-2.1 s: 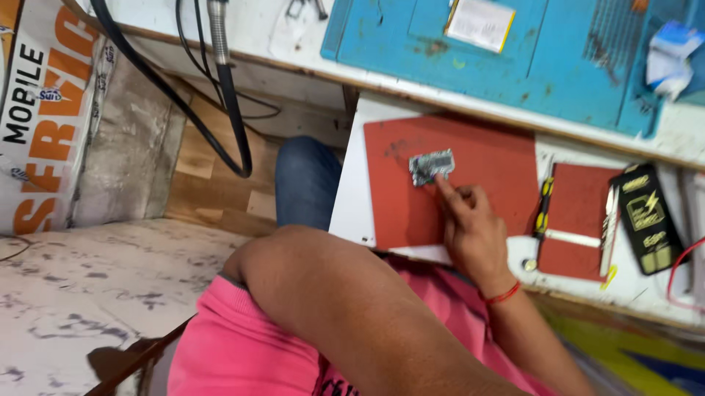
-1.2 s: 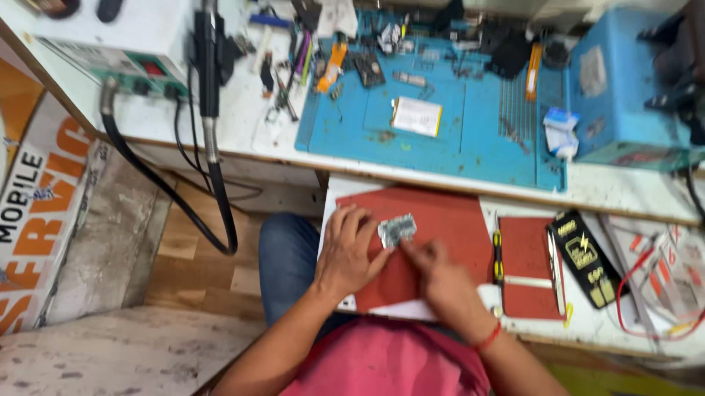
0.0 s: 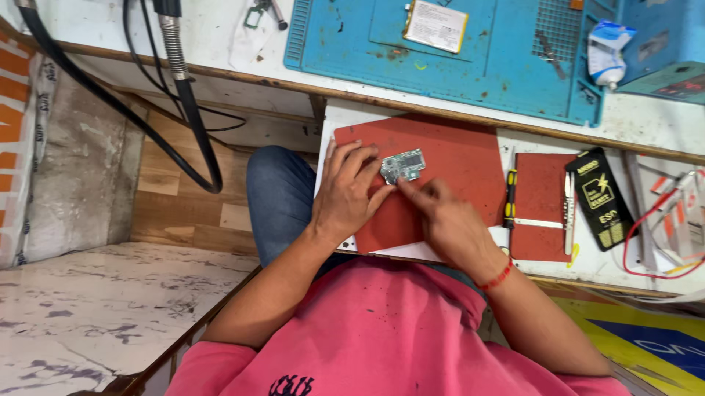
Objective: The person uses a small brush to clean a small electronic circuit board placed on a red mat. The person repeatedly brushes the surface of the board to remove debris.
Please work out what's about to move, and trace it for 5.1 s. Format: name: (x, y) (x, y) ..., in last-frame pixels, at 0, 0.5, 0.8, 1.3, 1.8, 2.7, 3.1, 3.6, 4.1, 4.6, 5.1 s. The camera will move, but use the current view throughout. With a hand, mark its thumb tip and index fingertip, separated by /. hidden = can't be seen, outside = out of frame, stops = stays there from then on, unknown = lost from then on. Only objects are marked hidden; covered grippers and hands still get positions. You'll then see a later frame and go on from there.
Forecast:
small cleaning brush: (400, 180) (403, 186) (416, 171) (417, 158) (428, 164) (406, 172) (402, 175) (403, 168) (401, 174) (402, 183) (401, 183)
right hand: (433, 207)/(399, 176) (431, 208)/(403, 177) (436, 200)/(417, 168) (443, 200)/(421, 161) (448, 198)/(431, 163) (431, 201)/(407, 169) (429, 201)/(401, 169) (435, 200)/(405, 166) (431, 202)/(403, 167) (435, 210)/(402, 173) (435, 211)/(403, 177)

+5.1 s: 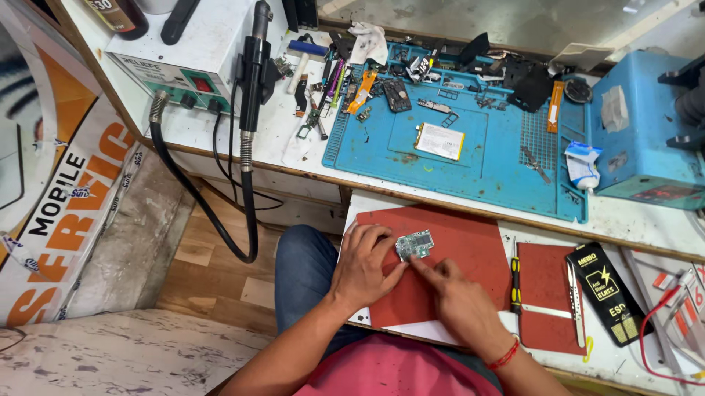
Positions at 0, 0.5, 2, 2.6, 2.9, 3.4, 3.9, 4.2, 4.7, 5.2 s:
small cleaning brush: (412, 257) (411, 247) (421, 229) (409, 250) (405, 250) (411, 251) (412, 241) (424, 232) (426, 238) (423, 239)
right hand: (444, 285)/(414, 252) (442, 283)/(416, 249) (445, 266)/(424, 235) (439, 282)/(414, 251) (435, 277)/(408, 247) (434, 275)/(413, 247) (433, 270)/(410, 240) (444, 265)/(425, 236) (443, 269)/(426, 240) (446, 272)/(425, 241)

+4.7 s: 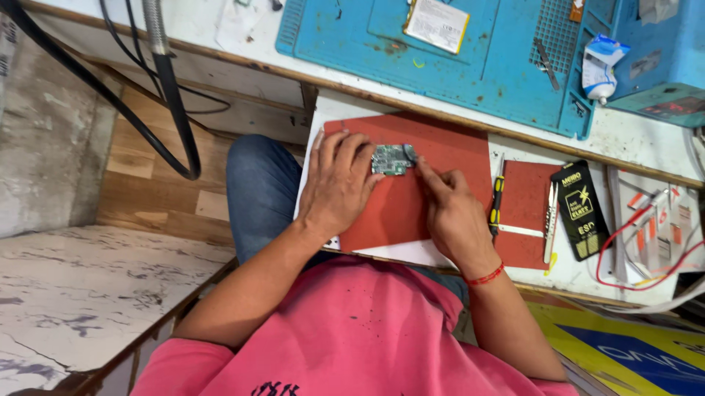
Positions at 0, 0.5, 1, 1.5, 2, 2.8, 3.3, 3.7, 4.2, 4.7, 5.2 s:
small cleaning brush: (418, 161) (414, 161) (410, 153) (423, 153) (419, 157) (411, 152) (406, 158) (392, 174) (398, 177) (398, 179) (405, 171)
right hand: (433, 197)/(417, 163) (436, 200)/(416, 164) (431, 202)/(415, 164) (436, 200)/(423, 159) (433, 193)/(419, 160) (428, 192)/(412, 156) (425, 194)/(409, 159) (415, 206)/(394, 172) (425, 205)/(401, 170) (428, 208)/(403, 175) (427, 202)/(407, 165)

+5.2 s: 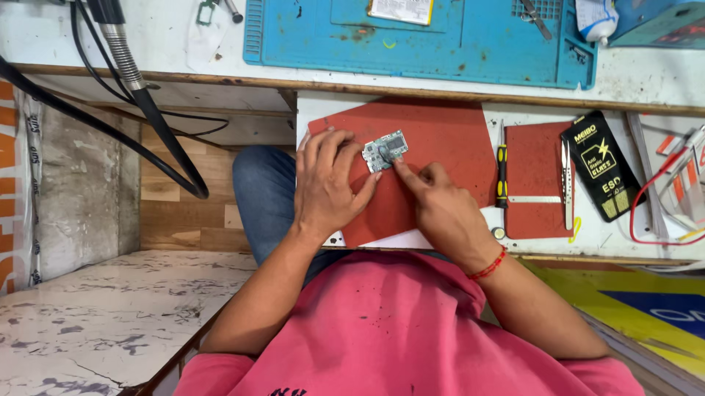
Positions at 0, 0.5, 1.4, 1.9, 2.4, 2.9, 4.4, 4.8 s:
small cleaning brush: (393, 161) (383, 169) (402, 134) (399, 135) (392, 152) (382, 163) (375, 167) (391, 137)
right hand: (421, 188)/(395, 154) (420, 193)/(387, 161) (426, 174)/(404, 139) (427, 175)/(400, 142) (418, 181)/(393, 153) (420, 190)/(385, 160) (412, 189)/(375, 157) (420, 173)/(395, 142)

